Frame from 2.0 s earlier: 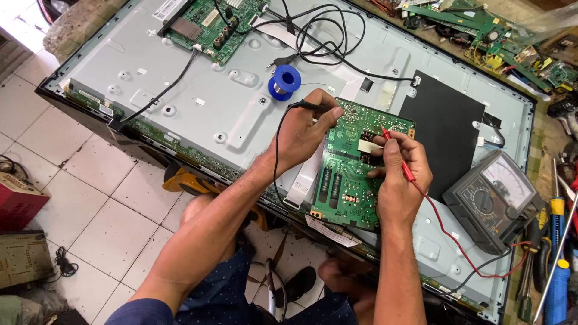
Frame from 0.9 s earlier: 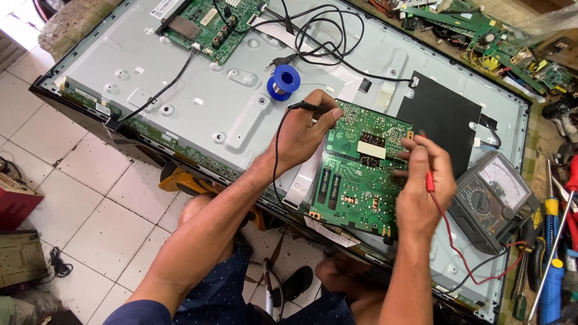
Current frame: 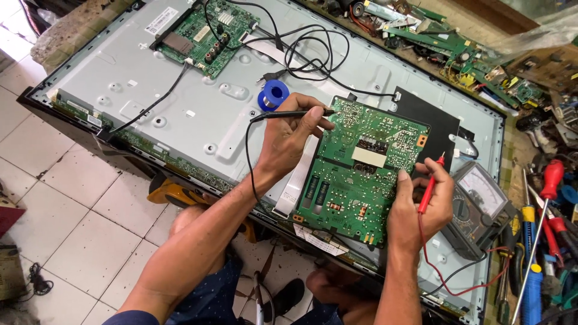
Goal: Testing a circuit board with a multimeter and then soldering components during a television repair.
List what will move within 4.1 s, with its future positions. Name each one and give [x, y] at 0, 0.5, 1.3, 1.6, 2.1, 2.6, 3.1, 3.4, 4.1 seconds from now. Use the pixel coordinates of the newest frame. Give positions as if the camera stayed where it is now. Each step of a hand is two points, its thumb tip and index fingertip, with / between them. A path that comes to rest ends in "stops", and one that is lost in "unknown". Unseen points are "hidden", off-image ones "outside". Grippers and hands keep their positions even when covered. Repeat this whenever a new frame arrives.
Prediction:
large green circuit board: [359, 172] [359, 171] [359, 171] [357, 173] [350, 179] [357, 183] [360, 182] [357, 188] [356, 180]
red multimeter probe: [430, 186] [430, 187] [430, 188] [425, 183] [409, 180] [240, 298] [392, 246] [463, 222] [412, 199]
black multimeter probe: [294, 114] [290, 113] [293, 115] [297, 116] [302, 121] [310, 125] [310, 122] [308, 125] [315, 133]
left hand: [320, 108]/[324, 108] [317, 106]/[321, 105] [319, 108]/[324, 108] [324, 113]/[325, 113] [333, 123]/[330, 125] [339, 130]/[334, 132] [339, 124]/[331, 125] [335, 128]/[336, 127] [331, 147]/[331, 128]
right hand: [405, 171]/[427, 161] [405, 172]/[428, 161] [406, 171]/[429, 162] [402, 171]/[421, 160] [387, 174]/[400, 163] [282, 298]/[255, 314] [408, 299]/[356, 314] [442, 203]/[449, 193] [395, 192]/[403, 180]

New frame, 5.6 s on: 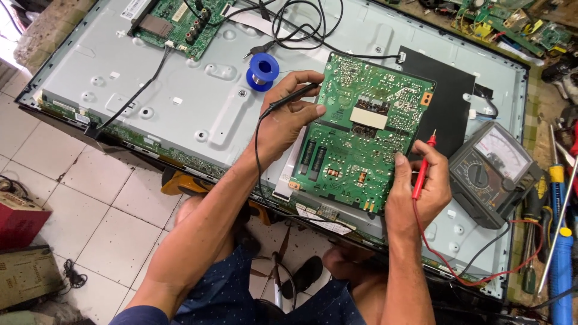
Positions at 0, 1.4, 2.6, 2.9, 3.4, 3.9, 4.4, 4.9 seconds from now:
large green circuit board: [361, 133] [365, 135] [364, 136] [365, 136] [365, 138] [363, 144] stops
red multimeter probe: [423, 168] [432, 183] stops
left hand: [323, 107]/[319, 74] [321, 103]/[321, 79] [322, 103]/[319, 79] [322, 103]/[319, 78] [323, 105]/[320, 80] [324, 110]/[321, 89] stops
right hand: [402, 153]/[418, 143] [408, 163]/[430, 154] stops

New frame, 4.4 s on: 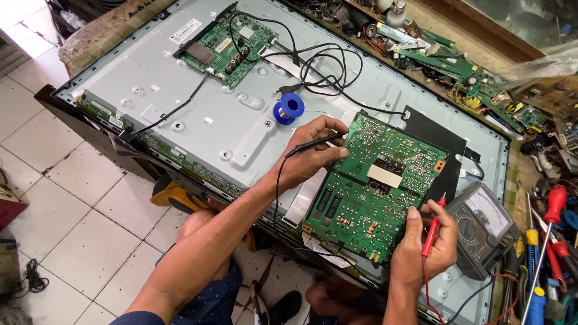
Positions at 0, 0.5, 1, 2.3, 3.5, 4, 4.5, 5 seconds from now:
large green circuit board: [375, 188] [374, 189] [372, 189] [355, 209] stops
red multimeter probe: [433, 228] [432, 227] [430, 225] [404, 178] stops
black multimeter probe: [318, 143] [318, 143] [318, 143] [352, 152] [354, 157] stops
left hand: [347, 152]/[345, 134] [348, 153]/[345, 136] [344, 153]/[342, 137] [366, 154]/[371, 149] [368, 160]/[373, 158] stops
right hand: [415, 207]/[431, 202] [414, 208]/[431, 203] [410, 207]/[427, 201] [389, 165]/[388, 164] stops

